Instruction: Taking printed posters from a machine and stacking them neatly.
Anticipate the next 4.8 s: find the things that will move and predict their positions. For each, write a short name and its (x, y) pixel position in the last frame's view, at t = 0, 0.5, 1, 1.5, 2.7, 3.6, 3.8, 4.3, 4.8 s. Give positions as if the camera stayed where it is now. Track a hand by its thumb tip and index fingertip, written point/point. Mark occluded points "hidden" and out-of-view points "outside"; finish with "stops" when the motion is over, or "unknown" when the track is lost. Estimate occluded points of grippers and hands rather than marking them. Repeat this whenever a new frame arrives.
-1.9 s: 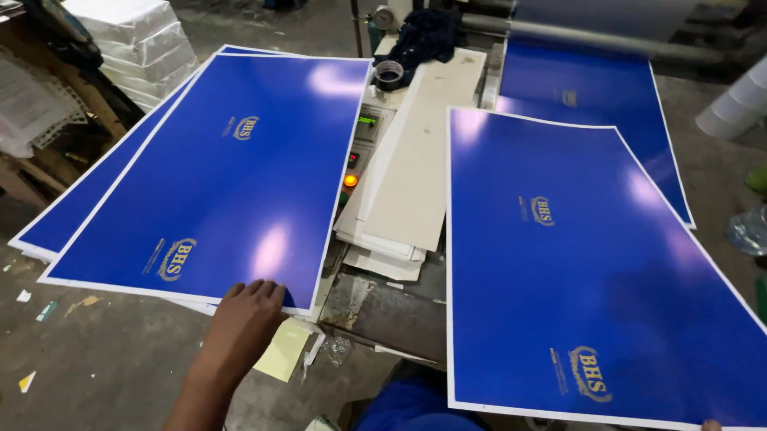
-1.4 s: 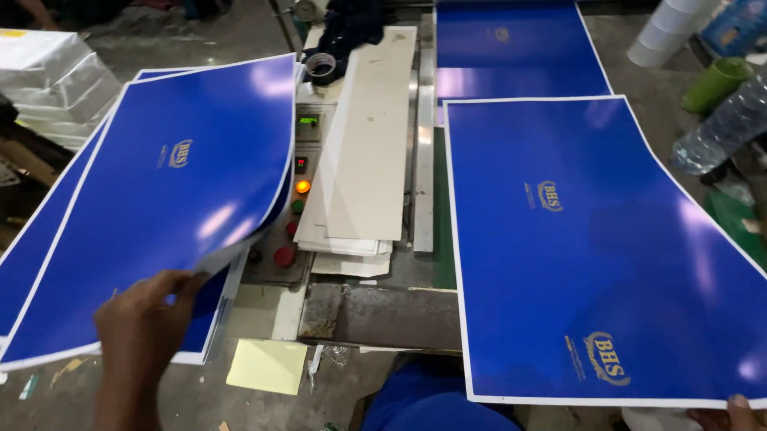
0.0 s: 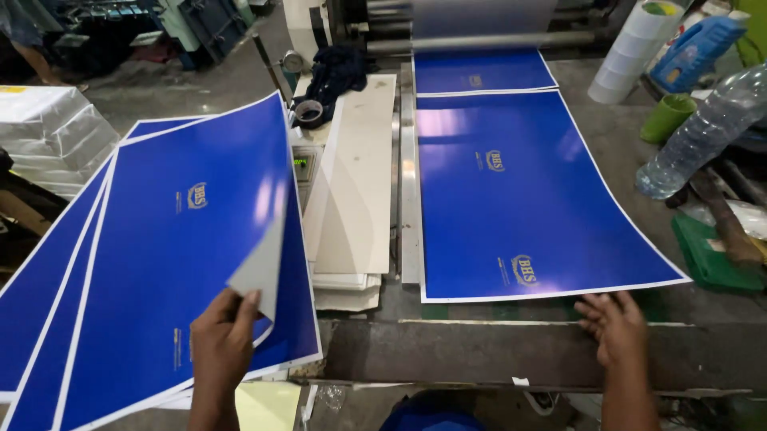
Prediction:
blue BHS poster: (518, 189) (546, 76) (546, 76) (546, 76) (546, 76) (546, 76) (546, 76) hidden hidden
blue BHS poster: (186, 239) (293, 258) (395, 260) (531, 253) (557, 231) (555, 154) stops
blue BHS poster: (90, 275) (90, 275) (90, 275) (200, 238) (247, 233) (356, 251) (377, 273) (511, 249) (587, 261)
blue BHS poster: hidden hidden hidden hidden (350, 305) (350, 305) (350, 305) (350, 305) (256, 242)
left hand: (258, 296)/(255, 309) (449, 335)/(447, 320) (360, 341)/(362, 324) (276, 350)/(266, 323) (302, 303)/(294, 302) (457, 332)/(453, 322) (489, 357)/(481, 344) (377, 344)/(370, 310) (323, 355)/(314, 303)
right hand: (601, 298)/(610, 286) (440, 366)/(432, 336) (528, 324)/(524, 318) (649, 360)/(657, 348) (641, 333)/(644, 327) (467, 364)/(465, 335) (450, 379)/(444, 354) (563, 352)/(559, 341) (668, 400)/(667, 388)

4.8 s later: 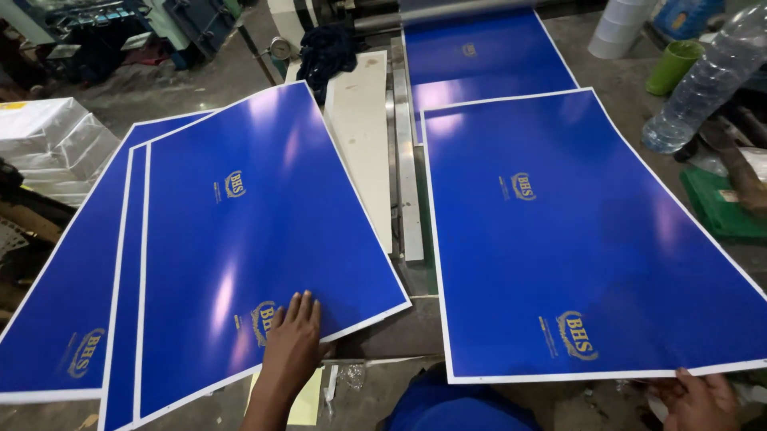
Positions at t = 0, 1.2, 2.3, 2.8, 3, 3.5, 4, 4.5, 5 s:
blue BHS poster: (563, 233) (496, 47) stops
blue BHS poster: (252, 239) (232, 235) (453, 240) (541, 245) (554, 244) (565, 245) (551, 232) (464, 54) (464, 54)
blue BHS poster: (129, 275) (129, 275) (129, 275) (199, 240) (233, 250) (253, 247) (246, 263) (270, 277) (365, 279)
left hand: (328, 345)/(316, 296) (295, 319)/(291, 310) (364, 333)/(351, 300) (281, 294)/(282, 294) (319, 286)/(314, 286) (339, 287)/(333, 289) (342, 293)/(336, 292) (376, 307)/(373, 295) (483, 365)/(484, 345)
right hand: (680, 367)/(680, 356) (634, 326)/(649, 309) (582, 316)/(581, 307) (685, 358)/(697, 340) (712, 370)/(724, 351) (711, 378)/(726, 359) (666, 331)/(668, 319) (603, 322)/(605, 306) (495, 341)/(485, 329)

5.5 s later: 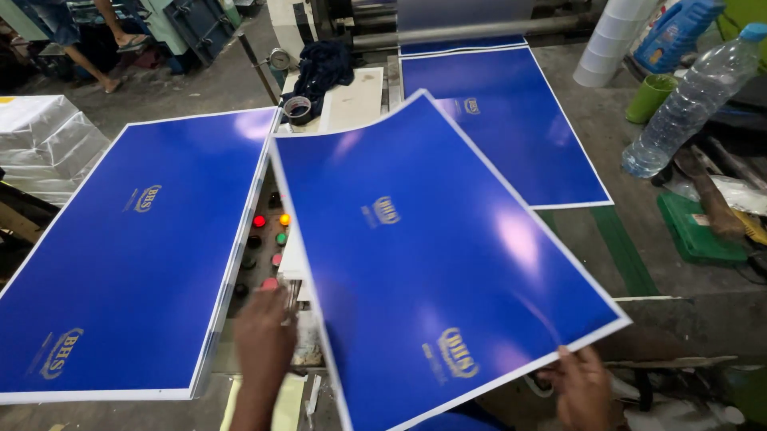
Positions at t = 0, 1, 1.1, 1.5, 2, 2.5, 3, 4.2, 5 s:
blue BHS poster: (425, 257) (499, 255) (506, 254) (534, 253) (508, 204) (466, 155) stops
blue BHS poster: (144, 245) (121, 234) (123, 250) (170, 275) (178, 271) (268, 279) (351, 265) (531, 246) (513, 224)
blue BHS poster: hidden hidden hidden (57, 258) (57, 258) (57, 258) (57, 258) hidden (206, 275)
left hand: (293, 315)/(287, 294) (222, 397)/(206, 404) (239, 368)/(225, 375) (288, 330)/(283, 332) (299, 330)/(297, 318) (425, 329)/(420, 311) (391, 332)/(386, 306) unknown

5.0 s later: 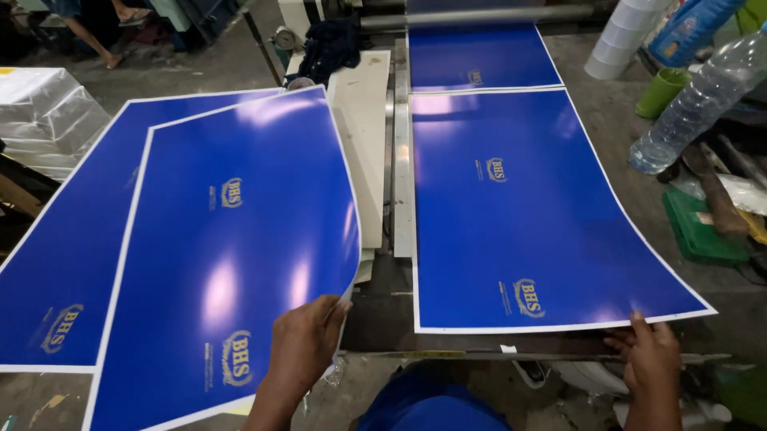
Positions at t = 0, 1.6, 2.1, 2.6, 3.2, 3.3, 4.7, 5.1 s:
blue BHS poster: (521, 206) (470, 54) (470, 54) (470, 54) (470, 54) (470, 54) hidden hidden
blue BHS poster: (228, 245) (504, 222) (528, 220) (534, 224) (522, 184) (482, 53) stops
blue BHS poster: (72, 239) (72, 239) (129, 208) (212, 237) (238, 237) (251, 241) (515, 219) (546, 232)
blue BHS poster: hidden hidden hidden (80, 236) (80, 236) (80, 236) (148, 224) (154, 218)
left hand: (344, 305)/(335, 305) (204, 341)/(176, 359) (163, 379)/(152, 384) (324, 300)/(316, 304) (363, 307)/(356, 293) (378, 316)/(372, 300) (205, 355)/(186, 366) (232, 335)/(227, 339)
right hand: (636, 315)/(637, 306) (650, 334)/(655, 318) (679, 361)/(689, 347) (677, 374)/(687, 359) (627, 314)/(634, 302) (606, 325)/(610, 312) (637, 336)/(639, 320) (673, 362)/(675, 349)

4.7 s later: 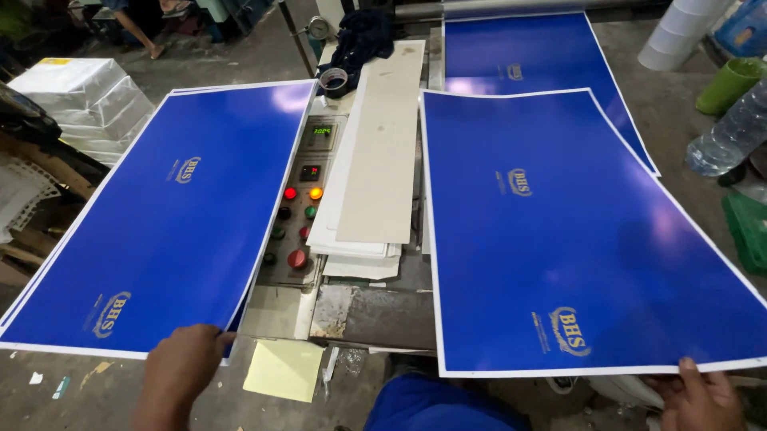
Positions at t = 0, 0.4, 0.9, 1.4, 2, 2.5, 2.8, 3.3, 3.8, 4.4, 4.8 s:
blue BHS poster: (557, 227) (594, 245) (600, 245) (584, 222) (531, 47) stops
blue BHS poster: (180, 210) (182, 211) (273, 231) (270, 235) (316, 251) (405, 242) (449, 244) (562, 227) (600, 244) (582, 252) (563, 202)
blue BHS poster: hidden hidden (137, 227) (137, 227) (137, 227) (137, 227) (137, 227) (137, 227) (166, 205) (249, 244) (253, 251)
left hand: (231, 337)/(212, 346) (255, 325)/(250, 329) (385, 300)/(376, 304) (385, 304)/(379, 305) (444, 336)/(444, 318) (502, 363)/(501, 332) (377, 305)/(380, 287) (253, 322)/(217, 332) (201, 295)/(198, 295) (365, 306)/(358, 308) (383, 321)/(381, 310)
right hand: (684, 361)/(687, 344) (724, 395)/(727, 380) (724, 407)/(722, 398) (689, 360)/(689, 352) (572, 360)/(567, 344) (502, 358)/(496, 357) (570, 349)/(564, 348) (677, 376)/(674, 363) (724, 401)/(723, 390) (708, 400)/(700, 395) (675, 314)/(674, 306)

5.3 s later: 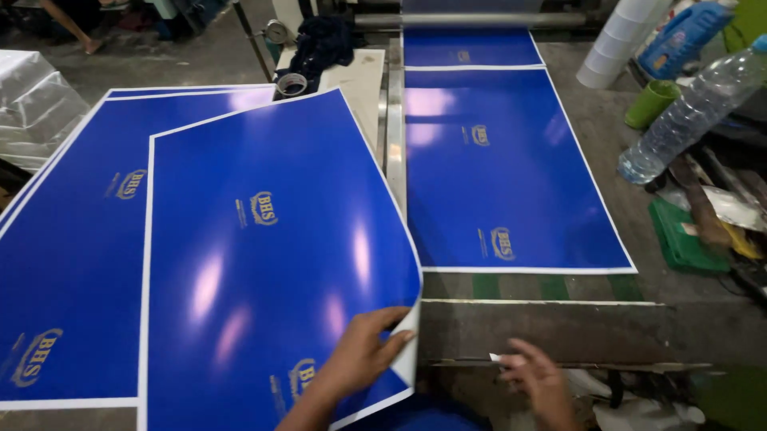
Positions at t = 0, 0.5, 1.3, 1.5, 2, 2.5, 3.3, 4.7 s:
blue BHS poster: (270, 251) (374, 248) (540, 230) (541, 237) (529, 245) (522, 227) (507, 154) (507, 154)
blue BHS poster: (84, 239) (84, 239) (84, 239) (138, 217) (146, 239) (158, 272) (311, 248) (524, 242)
blue BHS poster: hidden hidden hidden hidden hidden (25, 285) (119, 250) (136, 232)
left hand: (410, 332)/(415, 314) (466, 355)/(464, 319) (210, 346)/(175, 365) (201, 346)/(182, 366) unknown
right hand: (518, 359)/(514, 342) (481, 356)/(477, 347) (620, 362)/(631, 344) (628, 369)/(637, 352) (625, 371)/(634, 354) (608, 334)/(607, 324) (456, 379)/(455, 345) (668, 359)/(671, 337)

